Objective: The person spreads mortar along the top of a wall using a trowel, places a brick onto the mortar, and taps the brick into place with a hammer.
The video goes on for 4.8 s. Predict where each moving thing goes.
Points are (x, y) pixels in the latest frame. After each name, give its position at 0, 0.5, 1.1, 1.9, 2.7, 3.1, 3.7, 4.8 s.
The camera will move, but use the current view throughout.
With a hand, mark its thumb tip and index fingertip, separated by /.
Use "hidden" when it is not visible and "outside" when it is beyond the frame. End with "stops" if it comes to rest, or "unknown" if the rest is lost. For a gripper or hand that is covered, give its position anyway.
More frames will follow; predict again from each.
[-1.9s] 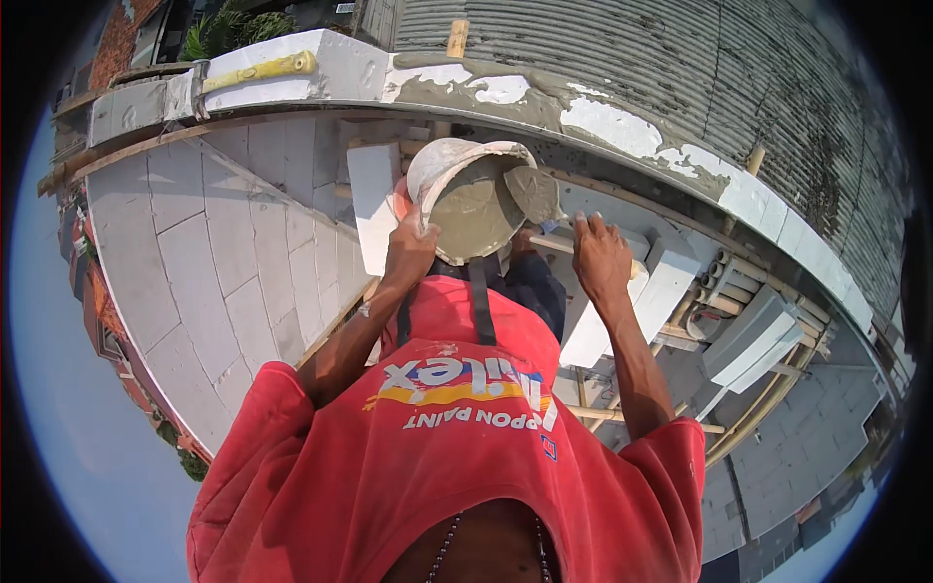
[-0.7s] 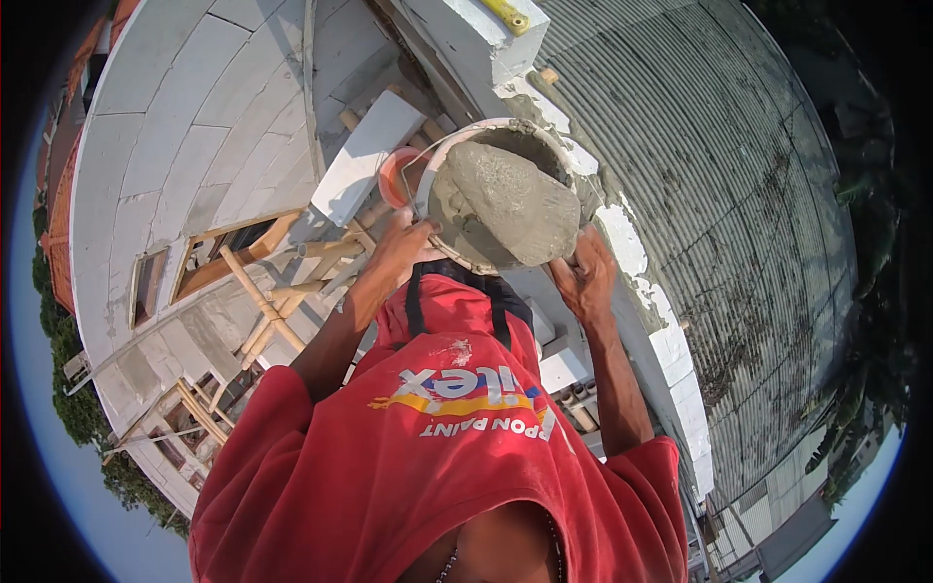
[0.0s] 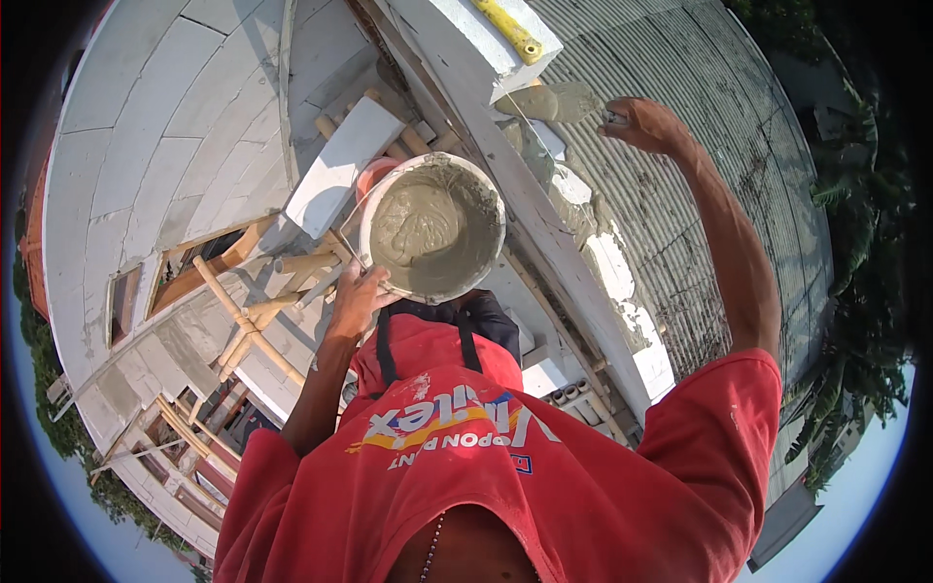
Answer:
white mortar bucket: (433, 227) (431, 216) (427, 214) (400, 205) (395, 203) (398, 198) (412, 205) (463, 226)
wooden-handled trowel: (571, 105) (585, 37) (652, 82) outside (654, 4) (529, 46) (677, 133) (463, 265)
left hand: (384, 272)/(381, 252) (381, 258)/(382, 242) (379, 254)/(375, 237) (355, 248)/(349, 233) (345, 243)/(343, 229) (354, 234)/(349, 220) (361, 241)/(355, 227) (412, 233)/(417, 204)
right hand: (600, 129)/(612, 115) (669, 59)/(664, 40) (695, 144)/(712, 131) (523, 51)/(553, 45) (656, 95)/(683, 108) (604, 75)/(618, 60) (688, 218)/(707, 204) (483, 309)/(494, 280)

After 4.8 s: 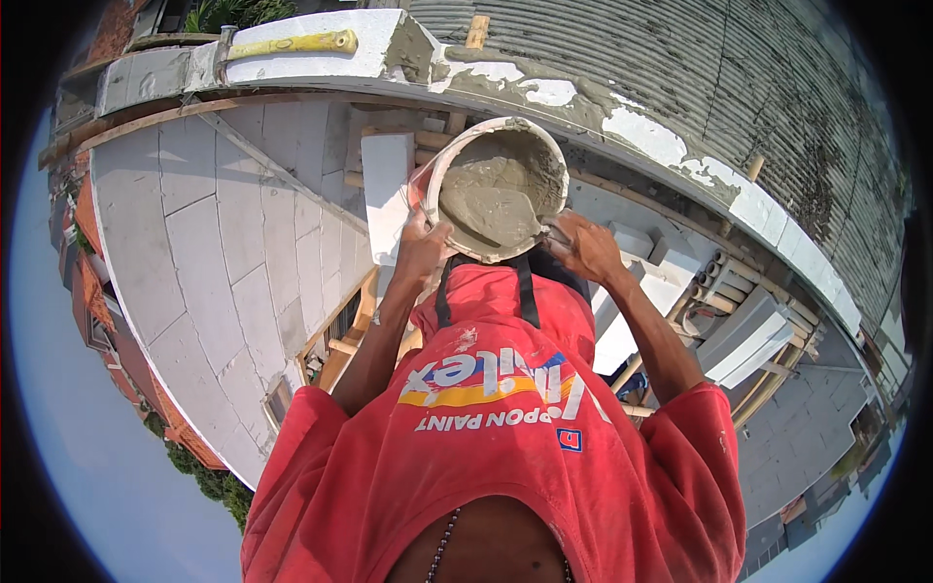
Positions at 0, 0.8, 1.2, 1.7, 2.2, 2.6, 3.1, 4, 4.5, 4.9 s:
white mortar bucket: (493, 189) (391, 202) (429, 190) (482, 194) (544, 196) (525, 181) (574, 198) stops
wooden-handled trowel: (513, 222) (421, 118) (380, 143) (493, 231) (542, 217) (528, 200) (561, 210) stops
white concrete brick: (620, 324) (620, 324) (620, 324) (620, 324) (620, 324) (620, 324) (556, 290) (611, 290) (630, 303) (628, 296)
left hand: (449, 227)/(442, 200) (363, 237)/(360, 224) (380, 221)/(379, 207) (445, 207)/(446, 183) (524, 191)/(523, 182) (522, 173)/(519, 167) (636, 229)/(632, 210) (648, 270)/(639, 240) (628, 292)/(651, 307) (639, 286)/(651, 303)
right hand: (554, 249)/(548, 218) (425, 174)/(445, 142) (390, 212)/(416, 163) (500, 254)/(502, 247) (584, 298)/(571, 298) (596, 356)/(585, 357) (585, 381)/(577, 374) (589, 365)/(574, 367) (594, 340)/(624, 345) (586, 345)/(617, 345)

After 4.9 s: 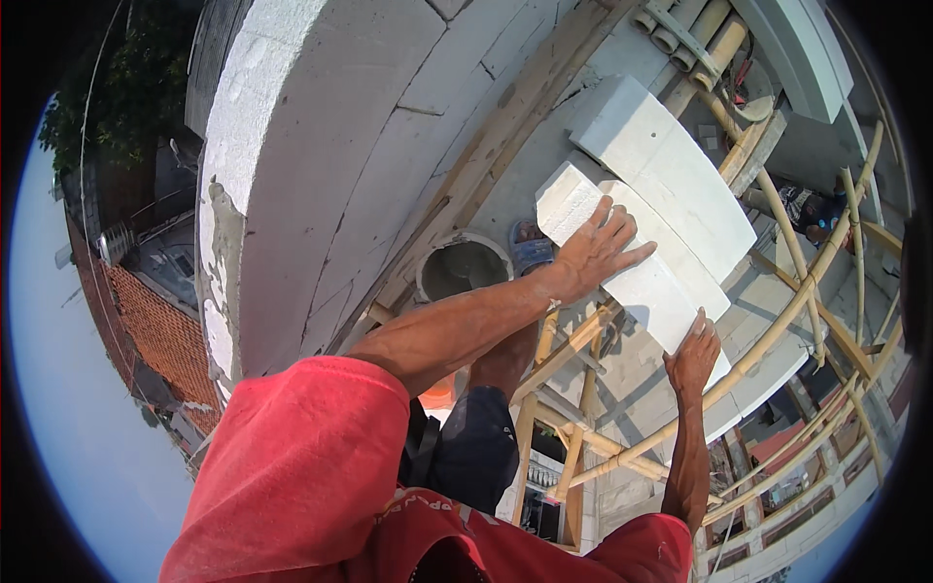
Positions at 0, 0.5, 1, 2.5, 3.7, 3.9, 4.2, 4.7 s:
white concrete brick: (630, 262) (492, 521) hidden (209, 356) (190, 384) (190, 379) (188, 379) (198, 337)
yellow-handled hammer: (205, 493) (205, 493) (205, 493) (205, 493) (218, 485) (211, 474) (135, 489) (310, 406)
left hand: (607, 253)/(651, 241) (433, 548)/(471, 554) unknown
right hand: (672, 354)/(704, 311) (693, 536)/(728, 480) unknown

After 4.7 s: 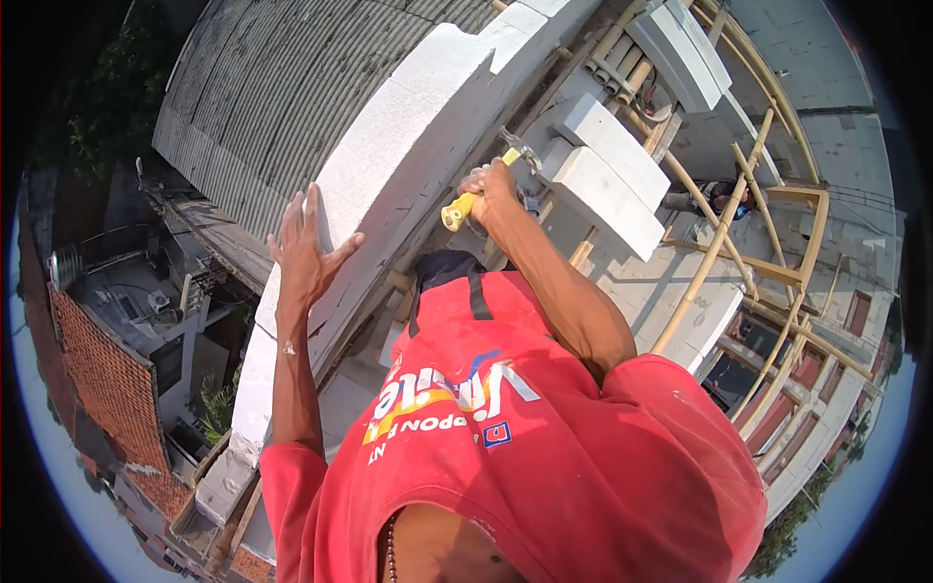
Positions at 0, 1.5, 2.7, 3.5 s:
white concrete brick: (386, 146) (398, 133) (381, 165) (361, 187)
yellow-handled hammer: (493, 178) (538, 74) (592, 136) (505, 23)
left hand: (365, 242)/(311, 190) (423, 145)/(378, 84) (469, 71)/(482, 30) (337, 338)/(338, 344)
right hand: (495, 158)/(487, 168) (527, 56)/(535, 74) (588, 121)/(590, 144) (498, 15)/(483, 23)

